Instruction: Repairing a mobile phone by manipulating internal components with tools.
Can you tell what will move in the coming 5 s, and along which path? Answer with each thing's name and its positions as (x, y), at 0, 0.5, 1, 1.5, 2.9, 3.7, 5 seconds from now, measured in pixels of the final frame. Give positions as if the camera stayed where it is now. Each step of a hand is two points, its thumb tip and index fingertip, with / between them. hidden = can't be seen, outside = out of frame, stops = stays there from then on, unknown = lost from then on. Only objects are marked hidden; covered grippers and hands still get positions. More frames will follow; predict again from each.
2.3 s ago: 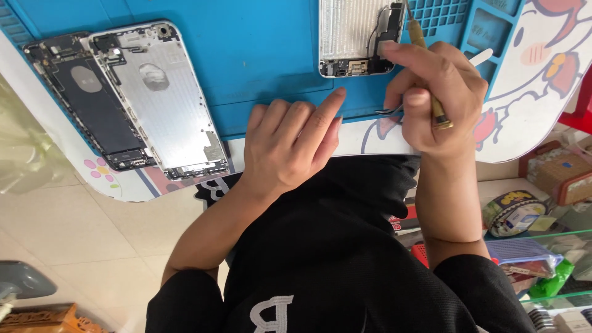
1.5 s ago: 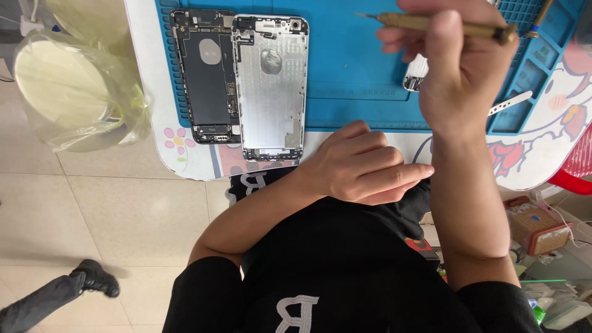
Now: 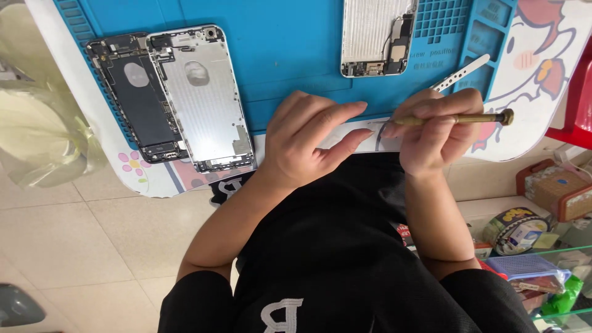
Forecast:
brass precision screwdriver: (444, 119) (439, 120) (439, 120) (436, 119) (435, 117) (435, 39) (422, 61)
left hand: (369, 130)/(359, 106) (371, 131)/(366, 114) (370, 129)/(368, 119) (368, 129)/(366, 120) (366, 125)/(362, 121) (357, 109)/(365, 87) (352, 106)/(360, 78)
right hand: (444, 120)/(432, 109) (432, 123)/(420, 111) (432, 123)/(420, 111) (426, 120)/(418, 112) (422, 119)/(415, 111) (403, 52)/(401, 44) (384, 70)/(391, 60)

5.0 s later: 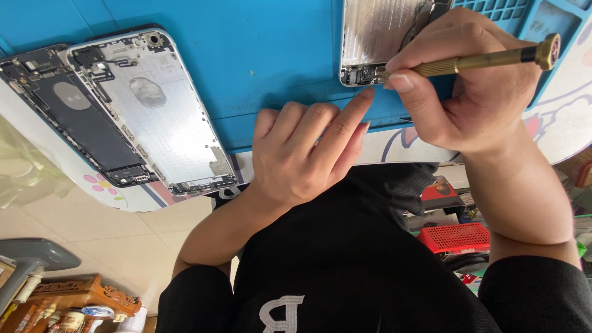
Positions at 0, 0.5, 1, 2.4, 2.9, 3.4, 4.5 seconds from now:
brass precision screwdriver: (458, 64) (459, 65) (448, 93) hidden hidden hidden (470, 46)
left hand: (356, 122)/(367, 91) (355, 122)/(368, 86) (355, 123)/(368, 87) (352, 126)/(351, 97) (351, 126)/(347, 101) (345, 112)/(353, 89) (352, 94)/(368, 86)
right hand: (401, 73)/(412, 60) (404, 72)/(415, 62) (388, 81)/(401, 77) (405, 109)/(465, 113) (413, 107)/(461, 114) (480, 99)/(468, 90) (454, 69)/(464, 53)

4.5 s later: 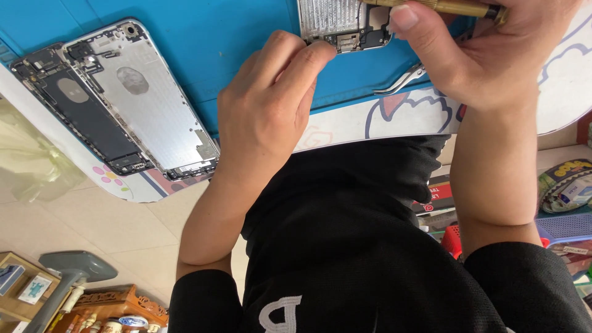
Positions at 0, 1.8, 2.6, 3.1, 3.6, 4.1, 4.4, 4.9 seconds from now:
brass precision screwdriver: (439, 5) hidden (413, 56) (411, 56) (413, 58) stops
left hand: (318, 63)/(327, 49) (315, 91)/(322, 69) (324, 94)/(301, 78) (318, 88)/(299, 81) (320, 92)/(297, 84) (319, 94)/(299, 88) stops

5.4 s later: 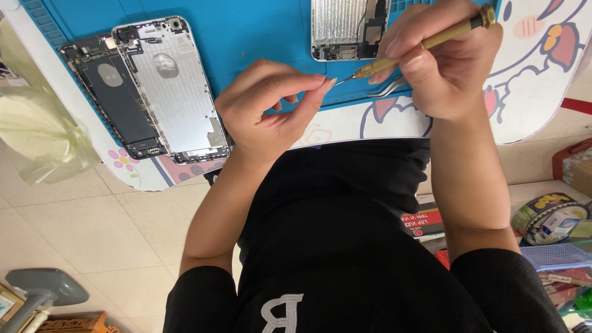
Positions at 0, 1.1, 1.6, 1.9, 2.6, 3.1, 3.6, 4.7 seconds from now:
brass precision screwdriver: (413, 50) (407, 54) (409, 52) (407, 53) (407, 53) (408, 54) (407, 51) (418, 26)
left hand: (329, 79)/(315, 75) (338, 86)/(319, 74) (332, 78)/(321, 74) (333, 79)/(321, 72) (334, 79)/(320, 73) (335, 82)/(321, 74) (337, 83)/(321, 71) (329, 83)/(316, 55)
right hand: (408, 56)/(402, 44) (402, 58)/(395, 48) (407, 60)/(397, 45) (401, 61)/(393, 49) (400, 63)/(392, 52) (396, 60)/(394, 48) (397, 58)/(394, 49) (415, 31)/(406, 27)

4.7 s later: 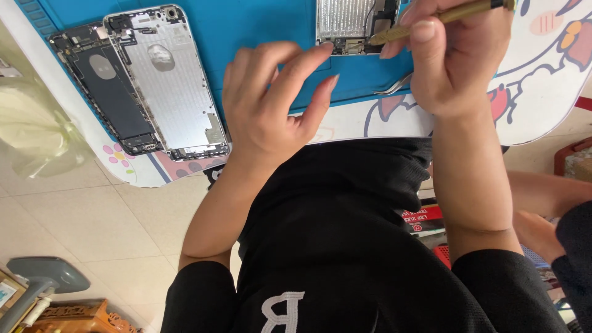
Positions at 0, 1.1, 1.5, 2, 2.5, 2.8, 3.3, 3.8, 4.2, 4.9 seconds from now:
brass precision screwdriver: (430, 21) (406, 45) (396, 61) (378, 85) (375, 67) (362, 56) (342, 60) (398, 39) (246, 18) outside
left hand: (335, 81)/(322, 51) (330, 69)/(332, 44) (330, 70)/(335, 45) (332, 68)/(335, 43) (321, 76)/(331, 48) (325, 77)/(327, 53) (326, 77)/(327, 51) (325, 78)/(321, 50) (318, 88)/(309, 59) (316, 95)/(304, 73)
right hand: (427, 27)/(417, 21) (385, 57)/(393, 41) (359, 73)/(383, 46) (355, 85)/(352, 53) (359, 78)/(386, 71) (370, 60)/(387, 56) (356, 64)/(382, 51) (360, 53)/(399, 29) (280, 9)/(265, 12) outside

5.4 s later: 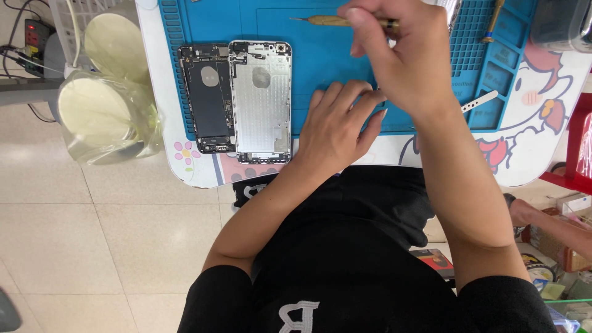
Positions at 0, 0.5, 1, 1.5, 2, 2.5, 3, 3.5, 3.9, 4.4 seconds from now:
brass precision screwdriver: (344, 21) (449, 74) (442, 81) stops
left hand: (382, 115)/(380, 99) (390, 109)/(385, 83) (393, 108)/(387, 95) (392, 107)/(387, 101) (390, 109)/(386, 98) stops
right hand: (354, 16)/(349, 12) (468, 66)/(452, 70) (462, 70)/(445, 73) (465, 74)/(449, 74) (464, 76)/(446, 79) stops

